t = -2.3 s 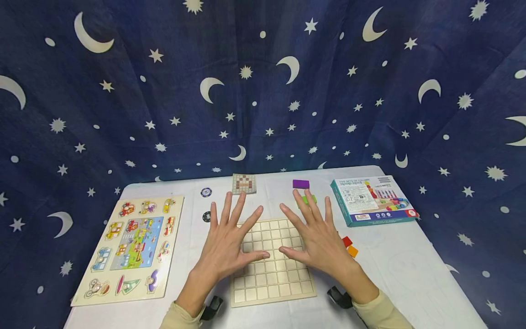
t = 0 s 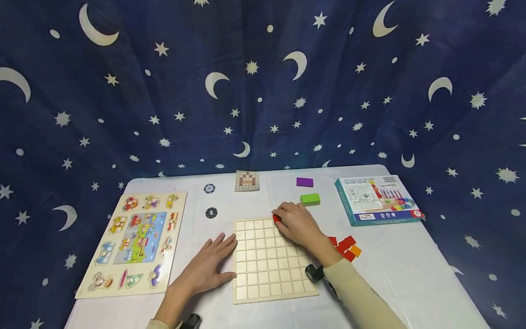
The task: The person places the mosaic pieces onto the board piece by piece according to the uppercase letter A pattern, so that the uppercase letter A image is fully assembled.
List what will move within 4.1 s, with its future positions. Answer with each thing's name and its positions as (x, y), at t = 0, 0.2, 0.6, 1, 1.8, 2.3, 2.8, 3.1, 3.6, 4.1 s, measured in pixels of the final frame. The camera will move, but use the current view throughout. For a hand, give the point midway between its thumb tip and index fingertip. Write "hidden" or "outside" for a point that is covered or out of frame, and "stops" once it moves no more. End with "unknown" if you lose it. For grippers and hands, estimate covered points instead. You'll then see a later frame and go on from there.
red square mosaic tile: (324, 243) (324, 243) (324, 243) (324, 243) (324, 244) (324, 244) (324, 243) (323, 241) (301, 231) (278, 232)
right hand: (276, 219) (270, 222) (267, 224) (268, 224) (297, 232) (324, 245) (325, 245) (323, 243) (301, 233) (279, 232)

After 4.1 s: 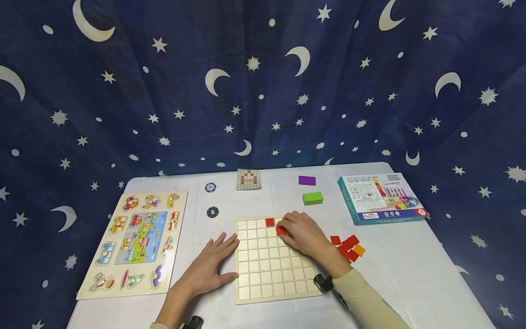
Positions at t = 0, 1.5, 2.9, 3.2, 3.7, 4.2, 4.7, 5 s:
red square mosaic tile: (335, 239) hidden (332, 237) (318, 234) (293, 235) (292, 239) stops
right hand: (281, 232) (311, 236) (332, 240) (318, 236) (293, 237) (292, 242) (295, 242) (299, 242)

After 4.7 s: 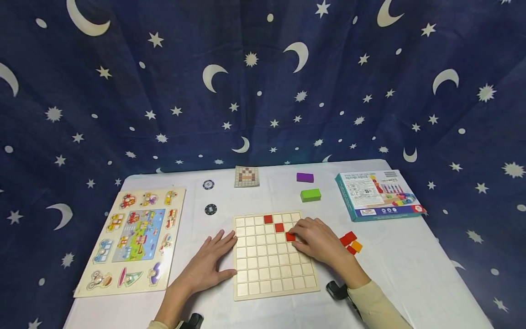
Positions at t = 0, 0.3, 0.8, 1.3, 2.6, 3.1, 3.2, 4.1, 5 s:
red square mosaic tile: (351, 237) (351, 237) (352, 236) (352, 235) (343, 233) (309, 242) (303, 243) (292, 247) (292, 246)
right hand: (293, 239) (297, 239) (333, 239) (355, 238) (346, 235) (310, 243) (305, 245) (292, 249) (347, 249)

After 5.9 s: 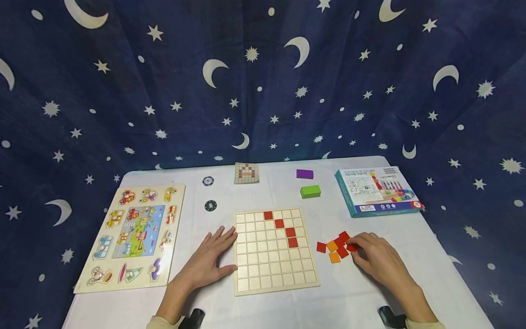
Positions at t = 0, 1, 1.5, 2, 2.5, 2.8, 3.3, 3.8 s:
red square mosaic tile: (351, 248) (298, 254) stops
red square mosaic tile: (344, 237) (344, 237) (344, 237) (344, 237) (345, 237) (345, 237) (335, 230) (288, 223)
right hand: (353, 252) (299, 255) (296, 257) (296, 256) (331, 239) (346, 240) (336, 233) (289, 224)

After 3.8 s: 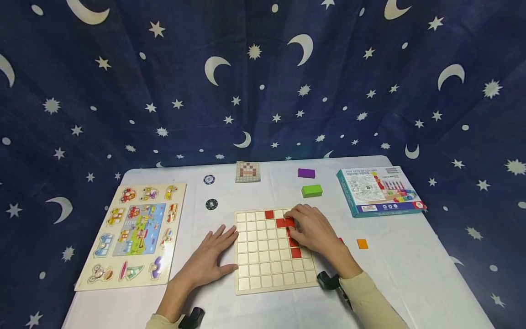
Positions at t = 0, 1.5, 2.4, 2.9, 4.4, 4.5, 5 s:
red square mosaic tile: (289, 222) (261, 224) stops
red square mosaic tile: (341, 240) hidden (344, 241) (345, 241) (252, 236) stops
right hand: (290, 224) (293, 231) (347, 243) (348, 244) (254, 236) (252, 237) (273, 238)

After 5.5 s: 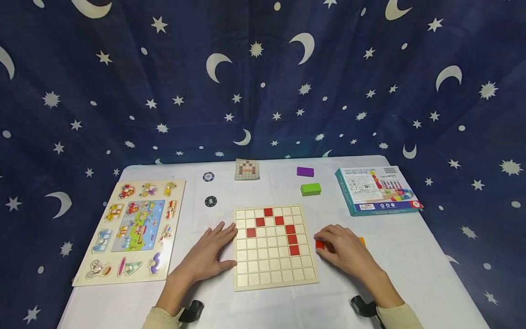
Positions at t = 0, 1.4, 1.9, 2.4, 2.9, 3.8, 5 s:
red square mosaic tile: (320, 245) (269, 239) (251, 245) stops
red square mosaic tile: (342, 250) (342, 250) (342, 250) (342, 250) (341, 248) (340, 245) (249, 256)
right hand: (317, 246) (270, 241) (251, 246) (260, 245) (322, 243) (343, 247) (250, 256)

